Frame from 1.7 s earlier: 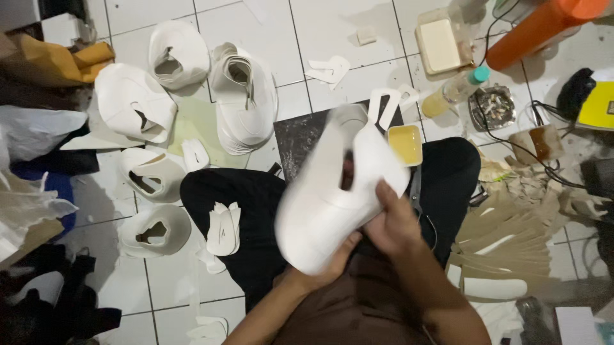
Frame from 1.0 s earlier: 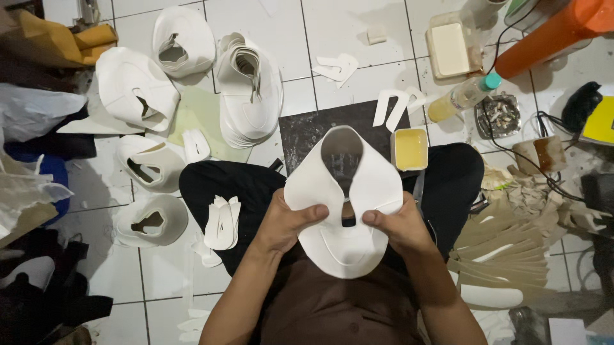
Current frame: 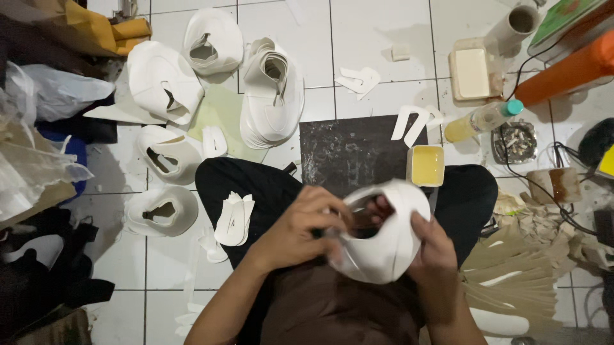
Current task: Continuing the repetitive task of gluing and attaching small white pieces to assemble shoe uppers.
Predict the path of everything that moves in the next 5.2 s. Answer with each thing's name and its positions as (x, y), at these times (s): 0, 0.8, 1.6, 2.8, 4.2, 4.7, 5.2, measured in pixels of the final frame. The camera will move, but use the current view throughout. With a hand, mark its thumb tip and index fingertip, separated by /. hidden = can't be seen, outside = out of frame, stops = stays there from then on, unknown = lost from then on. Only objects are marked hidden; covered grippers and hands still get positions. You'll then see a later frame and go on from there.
white shoe upper: (381, 233) (356, 229) (356, 205) outside (158, 97) (152, 76) (157, 76)
left hand: (343, 248)/(345, 236) (359, 243)/(348, 232) (323, 200)/(314, 172) outside (186, 124)/(176, 124) (172, 92)/(152, 90) (180, 98)/(161, 100)
right hand: (415, 219)/(393, 202) (368, 249)/(372, 237) (389, 189)/(384, 177) (394, 213)/(381, 212) (389, 211)/(380, 211) (394, 211)/(384, 210) (393, 215)/(383, 215)

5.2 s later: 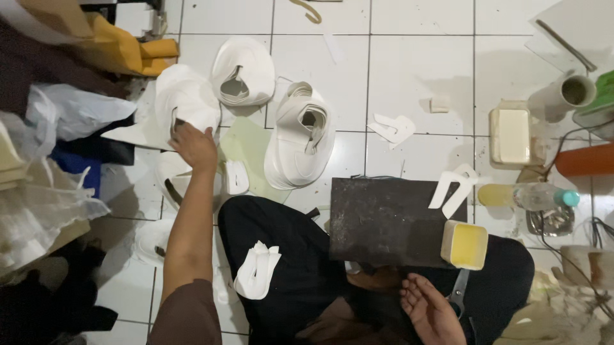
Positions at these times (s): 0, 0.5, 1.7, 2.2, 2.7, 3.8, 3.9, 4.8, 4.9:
white shoe upper: (301, 135) (301, 135) (301, 135) (301, 135) (301, 135) (305, 129) (305, 125) (363, 276) (379, 290)
left hand: (210, 131)/(191, 132) (213, 154)/(206, 141) (208, 117)/(192, 111) (300, 171)/(301, 162) (291, 200)/(284, 187) (316, 151)/(283, 141) (315, 151)/(281, 141) (367, 276)/(367, 240) (386, 301)/(384, 265)
right hand: (423, 285)/(412, 282) (425, 283)/(415, 279) (428, 291)/(416, 289) (433, 312)/(441, 322) (431, 323)/(418, 332) (464, 269)/(468, 262) (471, 271)/(473, 267) outside/(510, 330) outside

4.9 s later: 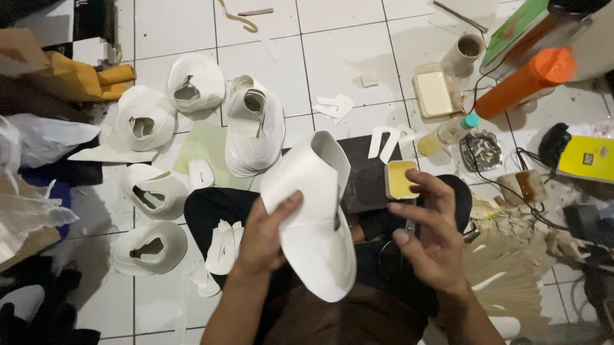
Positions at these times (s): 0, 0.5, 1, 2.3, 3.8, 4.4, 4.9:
white shoe upper: (310, 213) (330, 249) (331, 253) (334, 248) (344, 257) stops
left hand: (299, 200)/(304, 183) (326, 241)/(334, 217) (328, 245)/(337, 221) (330, 232)/(335, 206) (350, 253)/(354, 237) (350, 251)/(354, 239) (346, 245)/(351, 239)
right hand: (400, 234)/(394, 213) (385, 243)/(374, 223) (396, 238)/(380, 222) (392, 262)/(368, 239) (384, 255)/(377, 231) (387, 267)/(367, 250) (384, 266)/(361, 257)

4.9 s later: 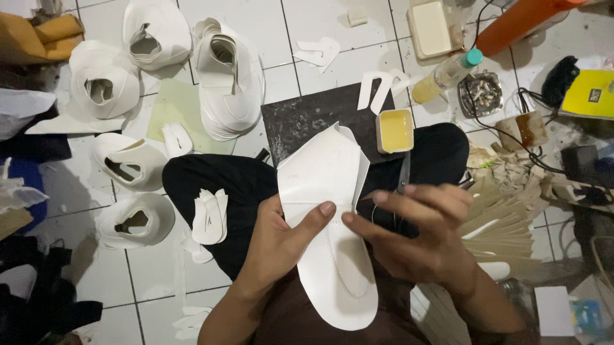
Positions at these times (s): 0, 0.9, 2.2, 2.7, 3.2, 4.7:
white shoe upper: (326, 220) (278, 175) (310, 199) (298, 190) (303, 168) (313, 171)
left hand: (332, 210)/(338, 202) (279, 183)/(272, 174) (306, 193)/(307, 187) (271, 182)/(275, 173) (292, 201)/(294, 161) (321, 208)/(330, 195)
right hand: (374, 230)/(348, 222) (386, 148)/(391, 143) (355, 209)/(330, 203) (345, 211)/(355, 205) (349, 206)/(361, 176) (357, 215)/(345, 197)

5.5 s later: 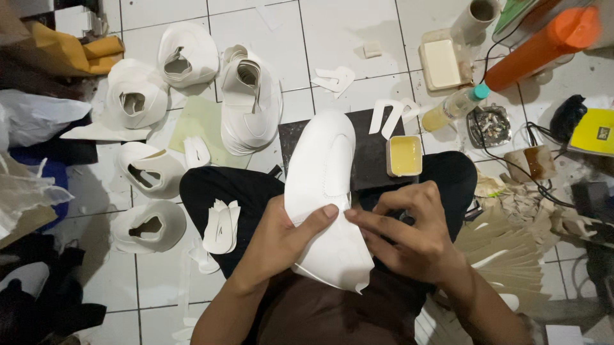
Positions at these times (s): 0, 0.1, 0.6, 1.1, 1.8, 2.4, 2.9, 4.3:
white shoe upper: (324, 203) (323, 198) (316, 183) (310, 178) (296, 2) (297, 27) stops
white shoe upper: (250, 100) (250, 100) (250, 100) (250, 100) (250, 100) (250, 100) (249, 96) (328, 222)
left hand: (334, 216)/(332, 224) (332, 214)/(333, 219) (318, 197)/(325, 195) (283, 181)/(301, 167) (270, 47)/(273, 45) (248, 116)/(230, 109) (259, 109)/(227, 110) (325, 210)/(335, 194)
right hand: (361, 225)/(352, 215) (362, 227)/(352, 221) (368, 267)/(359, 249) (352, 227)/(380, 191) (435, 172)/(469, 144) (388, 175)/(400, 164) (402, 190)/(405, 185) (393, 225)/(385, 203)

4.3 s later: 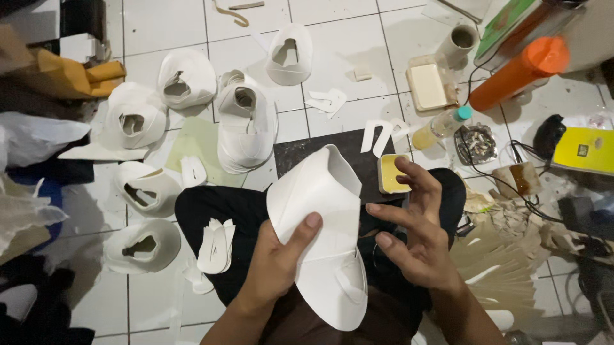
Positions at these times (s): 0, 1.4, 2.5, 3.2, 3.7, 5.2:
white shoe upper: (319, 233) (324, 234) (342, 212) (335, 226) (337, 229) (333, 189)
left hand: (317, 222)/(327, 207) (320, 223)/(332, 208) (340, 229)/(343, 229) (335, 223)/(338, 224) (336, 219)/(339, 214) (311, 228)/(318, 193)
right hand: (382, 236)/(374, 215) (390, 241)/(363, 222) (360, 235)/(377, 215) (364, 239)/(353, 217) (363, 238)/(371, 208) (347, 223)/(377, 193)

